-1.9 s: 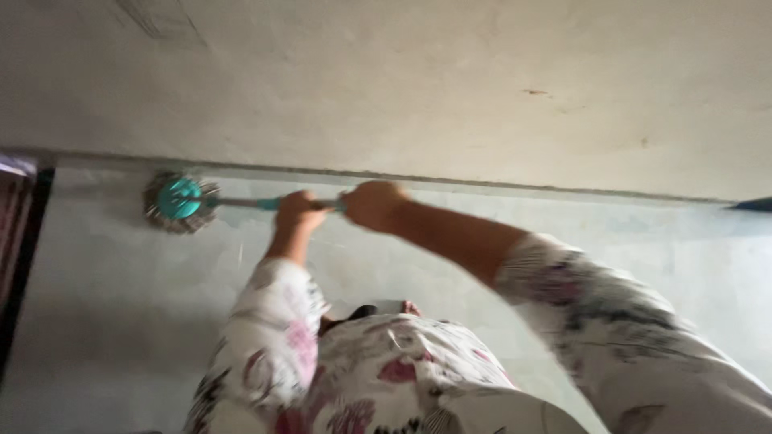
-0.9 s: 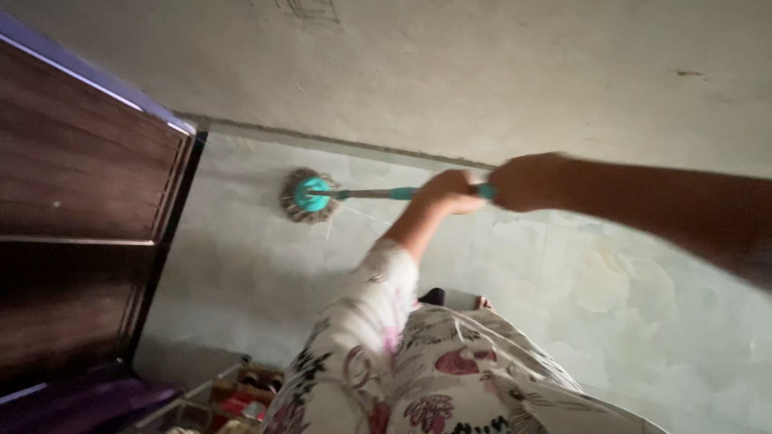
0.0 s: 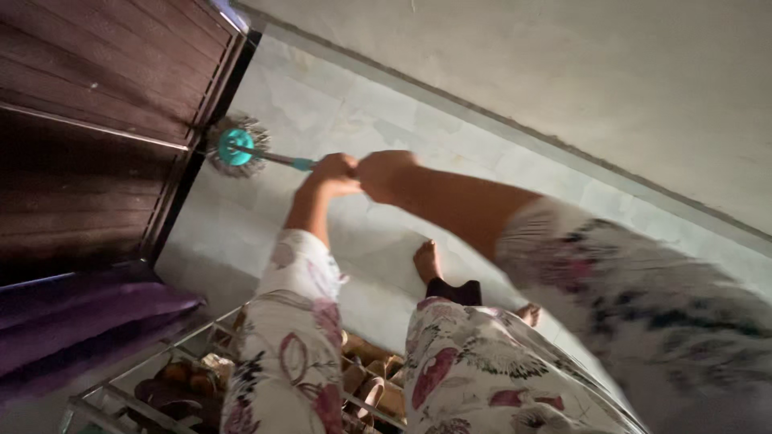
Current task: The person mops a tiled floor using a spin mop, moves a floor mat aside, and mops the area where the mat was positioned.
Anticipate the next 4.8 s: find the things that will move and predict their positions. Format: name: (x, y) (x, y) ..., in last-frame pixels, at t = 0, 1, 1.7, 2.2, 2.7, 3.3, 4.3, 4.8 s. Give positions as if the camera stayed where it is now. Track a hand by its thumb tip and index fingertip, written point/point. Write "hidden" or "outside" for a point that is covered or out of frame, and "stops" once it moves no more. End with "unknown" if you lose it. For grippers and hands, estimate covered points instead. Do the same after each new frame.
teal and steel spin mop: (303, 164) (604, 265) (317, 301) (461, 347) (505, 383) (356, 328) (613, 342) (484, 176)
left hand: (368, 184)/(358, 176) (737, 259)/(713, 257) (384, 295)/(373, 285) (524, 328)/(516, 315) (572, 378)/(556, 361) (402, 337)/(402, 319) (667, 366)/(653, 345) (512, 213)/(503, 199)
right hand: (371, 190)/(374, 186) outside (403, 309)/(404, 304) (567, 366)/(579, 351) (606, 404)/(599, 393) (407, 374)/(398, 360) (719, 381)/(695, 361) (532, 199)/(532, 206)

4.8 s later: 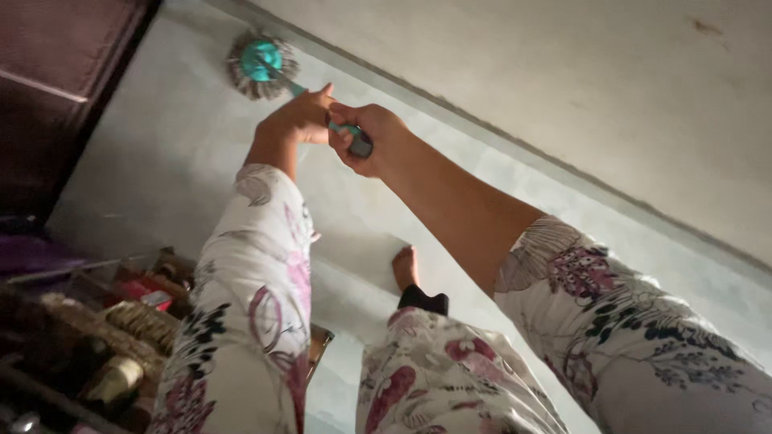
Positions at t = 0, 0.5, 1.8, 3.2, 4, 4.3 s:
teal and steel spin mop: (298, 90) (469, 188) (445, 148) (413, 251) (576, 356) (609, 394)
left hand: (347, 141)/(340, 128) (520, 234)/(501, 220) (488, 191)/(473, 189) (471, 270)/(456, 266) (658, 389)/(651, 378) (698, 420)/(690, 411)
right hand: (340, 113)/(340, 120) (563, 231)/(551, 237) (510, 211)/(510, 203) (495, 299)/(496, 284) outside/(763, 402) outside

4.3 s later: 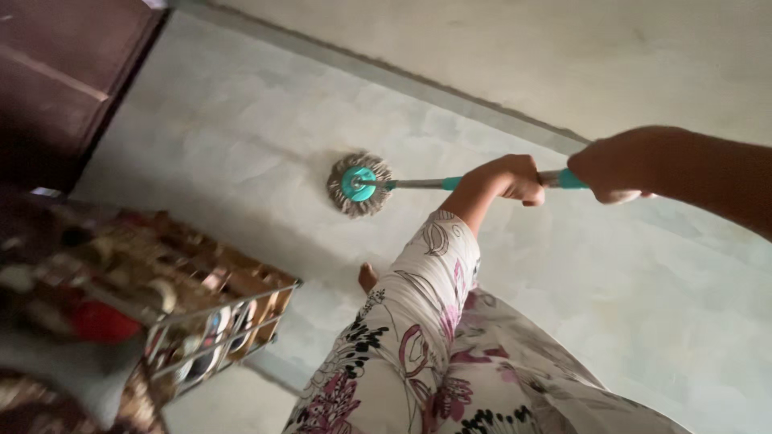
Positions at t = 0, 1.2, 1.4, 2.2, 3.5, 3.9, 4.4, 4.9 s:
teal and steel spin mop: (451, 183) (250, 228) (309, 251) (427, 280) (525, 301) (535, 296) (391, 169) (459, 190)
left hand: (526, 199)/(520, 194) (299, 247)/(304, 241) (365, 265)/(363, 258) (500, 286)/(486, 287) (608, 333)/(587, 315) (609, 328)/(590, 312) (421, 206)/(416, 201) (484, 229)/(476, 222)
right hand: (613, 187)/(599, 180) (330, 246)/(325, 234) (406, 271)/(394, 251) (556, 298)/(546, 288) (692, 351)/(655, 334) (691, 340)/(654, 324) (444, 195)/(438, 192) (544, 231)/(530, 223)

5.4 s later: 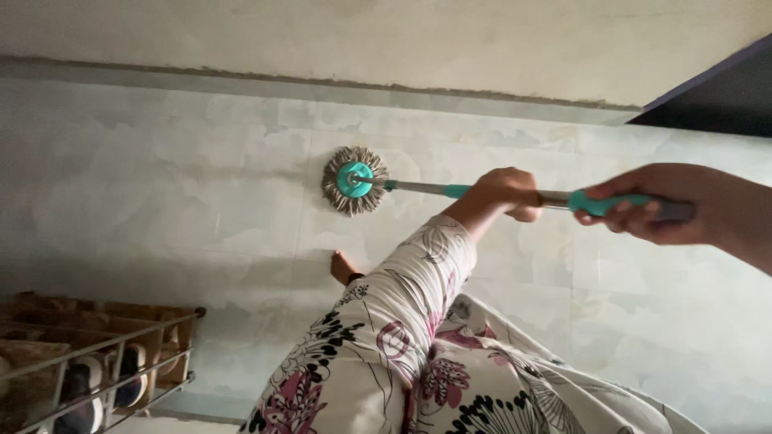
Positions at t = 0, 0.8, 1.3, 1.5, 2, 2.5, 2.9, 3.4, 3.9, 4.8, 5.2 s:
teal and steel spin mop: (456, 190) (270, 86) (443, 87) (546, 66) outside outside outside outside (473, 20) outside outside
left hand: (523, 211)/(515, 210) (311, 125)/(303, 124) (491, 117)/(484, 120) (597, 82)/(589, 88) outside outside outside outside outside outside outside
right hand: (600, 191)/(589, 212) (324, 100)/(318, 99) (550, 89)/(531, 95) (682, 29)/(655, 46) outside outside outside outside outside outside outside

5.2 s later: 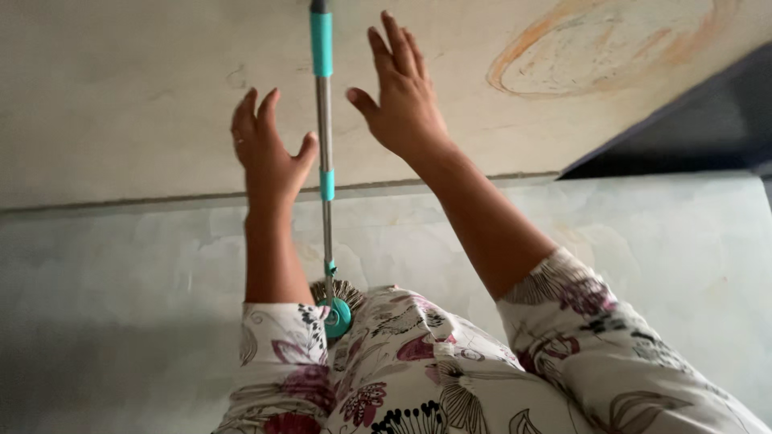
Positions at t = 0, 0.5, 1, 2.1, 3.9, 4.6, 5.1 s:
left hand: (313, 138)/(273, 94) (251, 295)/(202, 258) (107, 408)/(25, 388) outside outside outside outside
right hand: (352, 94)/(376, 30) (327, 205)/(320, 141) (241, 261)/(222, 196) outside outside outside outside

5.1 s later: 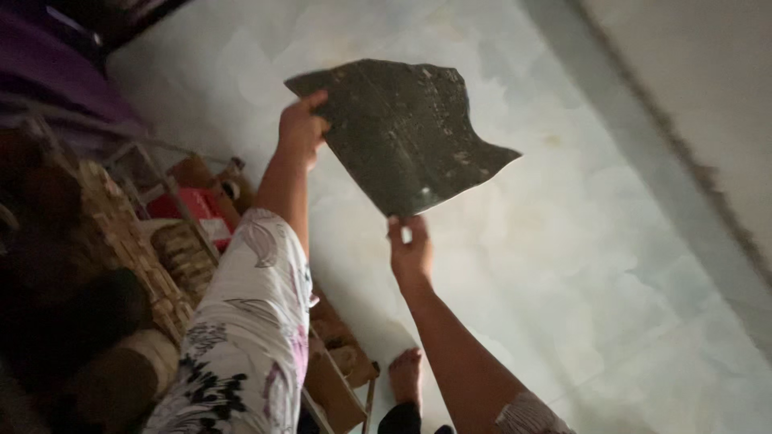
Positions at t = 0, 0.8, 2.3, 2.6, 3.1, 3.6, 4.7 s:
dark green floor mat with tan underside: (404, 130) (390, 173) (408, 190) (395, 176) stops
left hand: (327, 123)/(324, 93) (349, 210)/(348, 199) (396, 249)/(385, 224) (454, 246)/(438, 201) outside unknown
right hand: (392, 222)/(398, 222) (420, 261)/(420, 251) (471, 241)/(486, 220) (550, 261)/(572, 229) outside unknown

